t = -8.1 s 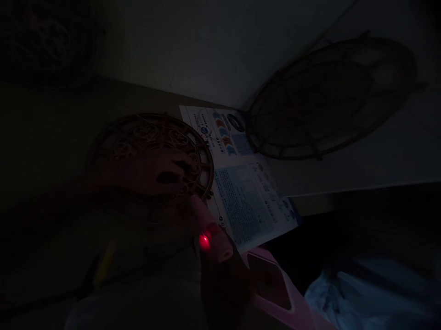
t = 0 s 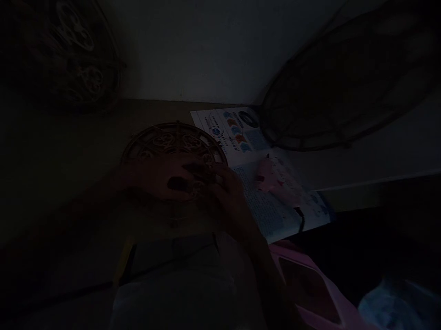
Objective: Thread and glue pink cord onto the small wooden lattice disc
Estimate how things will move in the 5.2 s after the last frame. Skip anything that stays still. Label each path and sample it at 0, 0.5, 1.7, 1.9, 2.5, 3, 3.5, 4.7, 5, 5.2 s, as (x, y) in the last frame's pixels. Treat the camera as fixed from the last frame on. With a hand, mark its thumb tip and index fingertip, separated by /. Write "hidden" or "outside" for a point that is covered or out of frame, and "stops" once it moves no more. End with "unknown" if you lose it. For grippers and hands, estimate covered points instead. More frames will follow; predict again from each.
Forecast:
left hand: (192, 197)/(196, 193) (191, 198)/(202, 192) (195, 198)/(203, 192) (196, 195)/(207, 189) stops
right hand: (200, 192)/(197, 181) (201, 191)/(200, 183) (202, 191)/(202, 188) (202, 193)/(202, 190) (203, 201)/(200, 193) stops

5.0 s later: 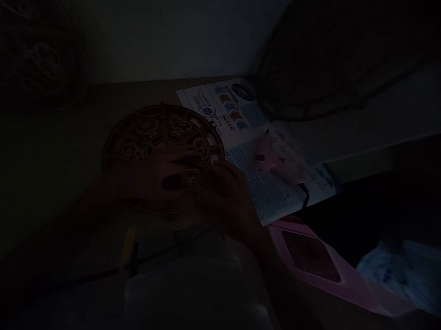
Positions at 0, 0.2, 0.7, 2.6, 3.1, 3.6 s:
pink hot glue gun: (275, 158) (275, 158) (275, 158) (319, 184) (256, 225) (243, 221)
left hand: (185, 189)/(202, 174) (185, 187)/(202, 175) (186, 188)/(199, 183) (185, 175)/(190, 176) stops
right hand: (199, 195)/(192, 184) (198, 195)/(192, 185) (198, 196)/(191, 187) (277, 216)/(271, 187) (204, 219)/(202, 200) (204, 210)/(205, 201)

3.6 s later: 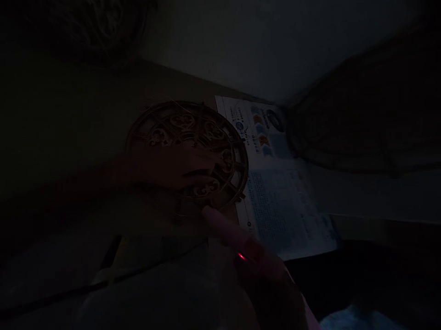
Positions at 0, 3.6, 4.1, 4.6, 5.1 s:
pink hot glue gun: (248, 246) (288, 243) (295, 218) (301, 195) (304, 195)
right hand: (207, 220)/(208, 210) (271, 258)/(270, 248) unknown

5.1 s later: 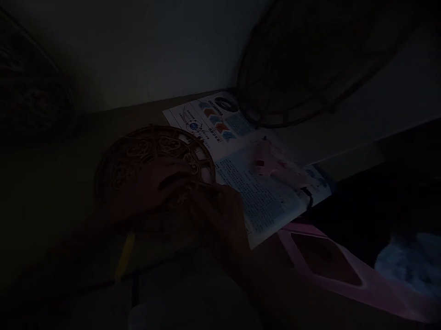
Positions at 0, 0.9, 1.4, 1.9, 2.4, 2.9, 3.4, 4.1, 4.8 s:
left hand: (185, 179)/(194, 172) (199, 180)/(194, 170) (200, 180)/(192, 170) (198, 179)/(192, 171) (196, 184)/(192, 172) (198, 186)/(192, 174) (199, 191)/(192, 175) (201, 192)/(193, 175) (195, 195)/(191, 190)
right hand: (195, 209)/(192, 190) (188, 217)/(191, 191) (188, 219)/(194, 192) (186, 222)/(196, 195) (196, 221)/(189, 196) (195, 225)/(193, 195) (200, 224)/(193, 199) (193, 229)/(185, 205) (195, 233)/(188, 207)

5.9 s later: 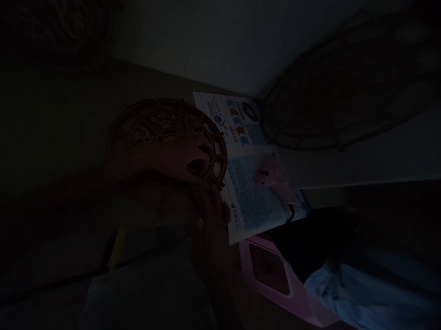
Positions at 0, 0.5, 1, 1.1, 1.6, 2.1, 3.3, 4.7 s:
left hand: (205, 179)/(201, 174) (203, 180)/(204, 172) (197, 180)/(201, 171) (197, 181)/(202, 171) (196, 181)/(203, 169) (196, 183)/(202, 169) (199, 176)/(202, 170) (213, 169)/(205, 166)
right hand: (197, 215)/(192, 186) (202, 219)/(199, 191) (198, 215)/(198, 189) (198, 216)/(198, 188) (199, 217)/(200, 188) (190, 215)/(195, 185) (199, 217)/(199, 187) (186, 216)/(197, 188)

